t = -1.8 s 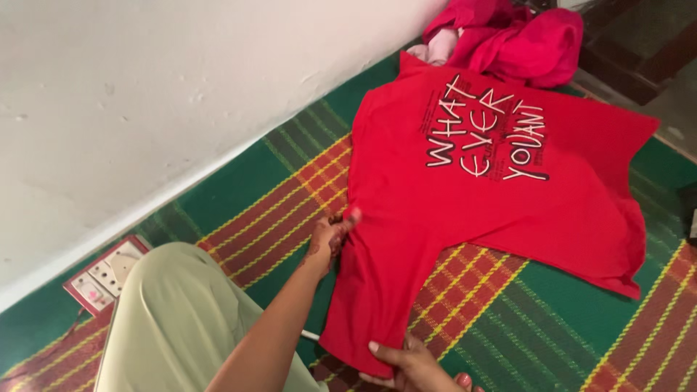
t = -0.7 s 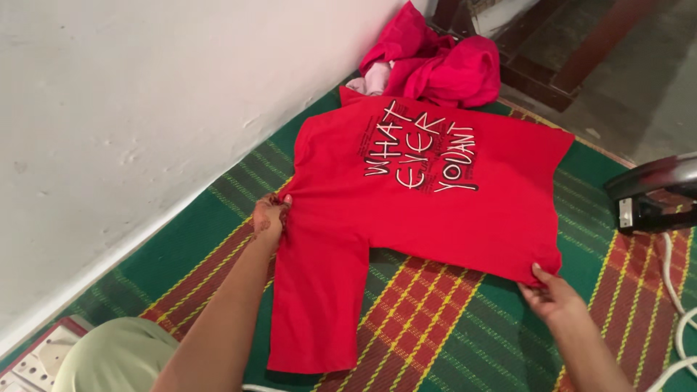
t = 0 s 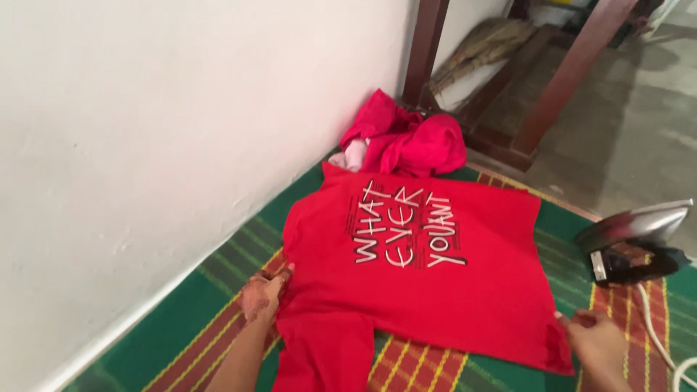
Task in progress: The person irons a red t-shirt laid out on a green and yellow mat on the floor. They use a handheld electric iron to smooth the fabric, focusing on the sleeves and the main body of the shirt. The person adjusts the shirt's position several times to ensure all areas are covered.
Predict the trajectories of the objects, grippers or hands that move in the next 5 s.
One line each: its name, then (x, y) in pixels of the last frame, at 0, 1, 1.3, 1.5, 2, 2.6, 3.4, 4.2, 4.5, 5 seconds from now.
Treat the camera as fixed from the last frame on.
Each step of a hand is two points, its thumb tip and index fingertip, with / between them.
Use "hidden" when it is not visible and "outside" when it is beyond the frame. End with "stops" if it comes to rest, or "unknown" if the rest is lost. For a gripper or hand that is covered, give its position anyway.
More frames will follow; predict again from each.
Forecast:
red printed t-shirt: (405, 259) (434, 247) (424, 252) (420, 264) (416, 267) (410, 275) (419, 260) (414, 268) stops
left hand: (291, 270)/(265, 276) (332, 206)/(310, 198) (340, 297)/(304, 264) (324, 342)/(277, 318) (290, 374)/(285, 359) (351, 286)/(335, 251) (298, 230)/(286, 234) (340, 179)/(317, 168) (346, 170)/(334, 179) (345, 185)/(332, 183)
right hand: (557, 313)/(582, 314) (534, 249)/(560, 238) (510, 353)/(516, 304) (539, 356)/(529, 324) outside/(532, 350) (455, 288)/(463, 260) (531, 299)/(552, 273) (517, 216)/(509, 195) (490, 206)/(490, 186) (510, 260)/(499, 251)

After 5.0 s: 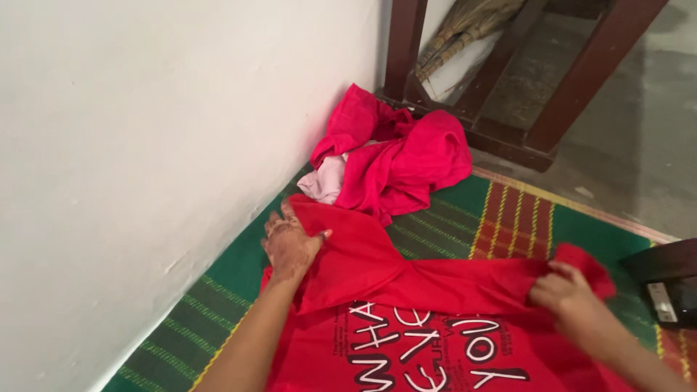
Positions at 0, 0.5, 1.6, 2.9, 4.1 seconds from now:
red printed t-shirt: (419, 332) (424, 309) (416, 309) (431, 346) (431, 309)
left hand: (320, 225)/(304, 221) (298, 125)/(297, 116) (362, 335)/(351, 298) (370, 329)/(360, 297) (379, 280)/(369, 245)
right hand: (547, 308)/(530, 296) (562, 235)/(560, 222) (582, 329)/(613, 306) (569, 322)/(567, 300) (551, 238)/(570, 213)

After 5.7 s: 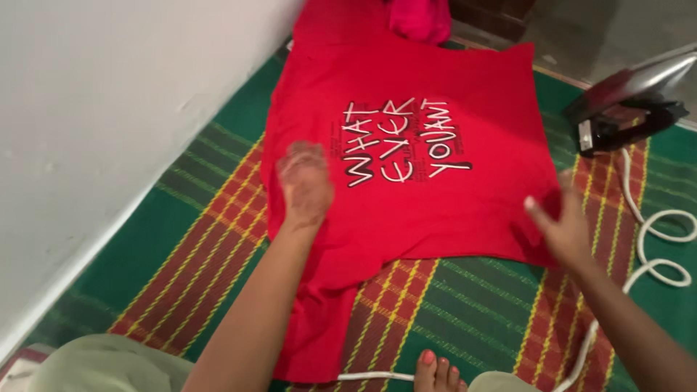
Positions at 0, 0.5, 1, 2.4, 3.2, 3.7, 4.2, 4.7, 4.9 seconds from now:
red printed t-shirt: (397, 158) (405, 153) (396, 143) (398, 155) (396, 134) (397, 135) (398, 149) (393, 144) (391, 147)
black and chrome electric iron: (629, 107) (622, 102) (629, 121) (654, 240) (478, 108) (511, 103) (525, 129) (543, 171) (545, 142)
left hand: (320, 166)/(320, 158) (379, 213)/(412, 148) (377, 209)/(407, 147) (352, 202)/(336, 169) (395, 151)/(385, 119) (391, 148)/(383, 119) (392, 159)/(383, 130) stops
right hand: (535, 205)/(568, 176) (609, 135)/(631, 123) (662, 100)/(645, 127) (654, 198)/(651, 219) (474, 71)/(482, 100) (513, 65)/(529, 90) (535, 87)/(544, 114) (551, 132)/(560, 164) (552, 104)/(561, 122)

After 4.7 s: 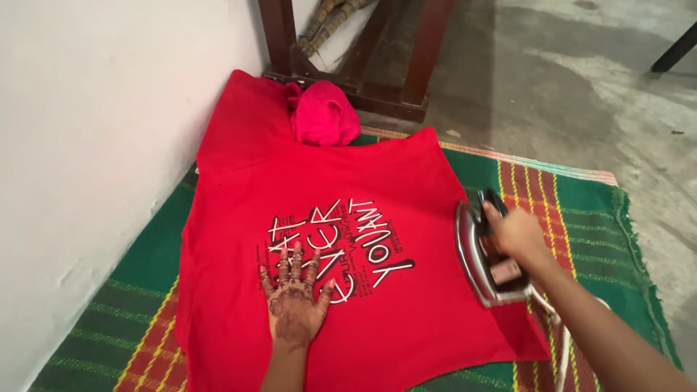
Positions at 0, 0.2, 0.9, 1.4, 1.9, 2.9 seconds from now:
red printed t-shirt: (332, 261) (330, 263) (332, 260) (333, 259) (347, 265) (345, 259)
black and chrome electric iron: (490, 253) (483, 219) (605, 332) (525, 287) (343, 295) (378, 246)
left hand: (333, 282)/(315, 249) (332, 281)/(314, 247) (467, 251)/(459, 215) (400, 241)/(392, 212) (259, 267)/(247, 238) (259, 265)/(251, 237)
right hand: (486, 206)/(503, 233) (478, 178)/(492, 190) (618, 286)/(630, 331) (551, 239)/(533, 268) (328, 240)/(339, 267) (370, 198)/(381, 234)

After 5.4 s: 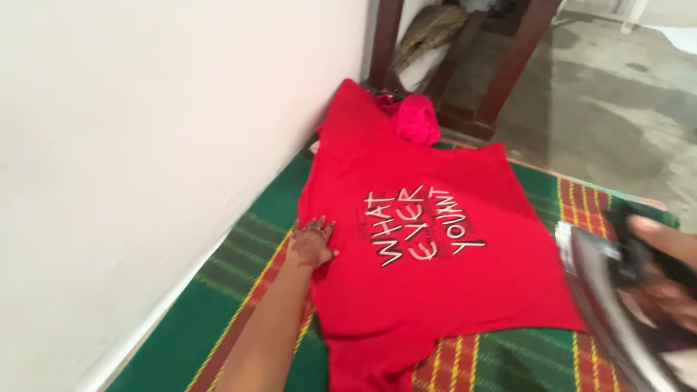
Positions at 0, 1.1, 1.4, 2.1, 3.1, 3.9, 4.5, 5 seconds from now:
red printed t-shirt: (414, 234) (430, 225) (433, 231) (431, 239) (439, 223) (431, 237) (429, 239) (440, 225)
black and chrome electric iron: (632, 310) (363, 268) (356, 241) (365, 268) (394, 220) (417, 267) (430, 248) (439, 207)
left hand: (338, 255)/(332, 224) (320, 249)/(320, 230) (326, 257)/(321, 237) (323, 270)/(317, 242) (318, 268)/(312, 233) (337, 271)/(339, 211) (341, 240)/(335, 223) (340, 263)/(343, 204)
right hand: (675, 226)/(687, 278) (349, 214)/(359, 243) (339, 185)/(348, 211) (354, 216)/(362, 249) (382, 169)/(388, 197) (410, 213)/(415, 249) (421, 196)/(426, 227) (433, 161)/(434, 182)

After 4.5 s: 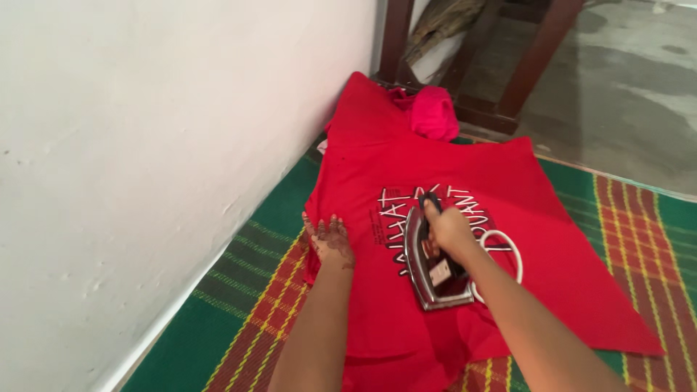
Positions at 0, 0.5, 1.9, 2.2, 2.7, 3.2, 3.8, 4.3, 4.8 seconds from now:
red printed t-shirt: (436, 245) (447, 231) (430, 239) (430, 241) (435, 232) (438, 242) (436, 227) (436, 238) (433, 243)
black and chrome electric iron: (436, 258) (446, 211) (520, 250) (603, 294) (629, 286) (484, 207) (551, 190) (651, 282) (525, 254)
left hand: (342, 244)/(336, 226) (339, 270)/(344, 208) (327, 254)/(330, 222) (339, 239)/(335, 226) (353, 263)/(347, 207) (402, 216)/(401, 184) (393, 254)/(396, 184) (389, 269)/(397, 196) (377, 344)/(362, 258)
right hand: (426, 201)/(432, 235) (440, 162)/(441, 185) (524, 198)/(523, 227) (615, 235)/(612, 270) (627, 229)/(630, 268) (472, 165)/(483, 190) (547, 147)/(554, 173) (654, 222)/(651, 256) (530, 197)/(531, 229)

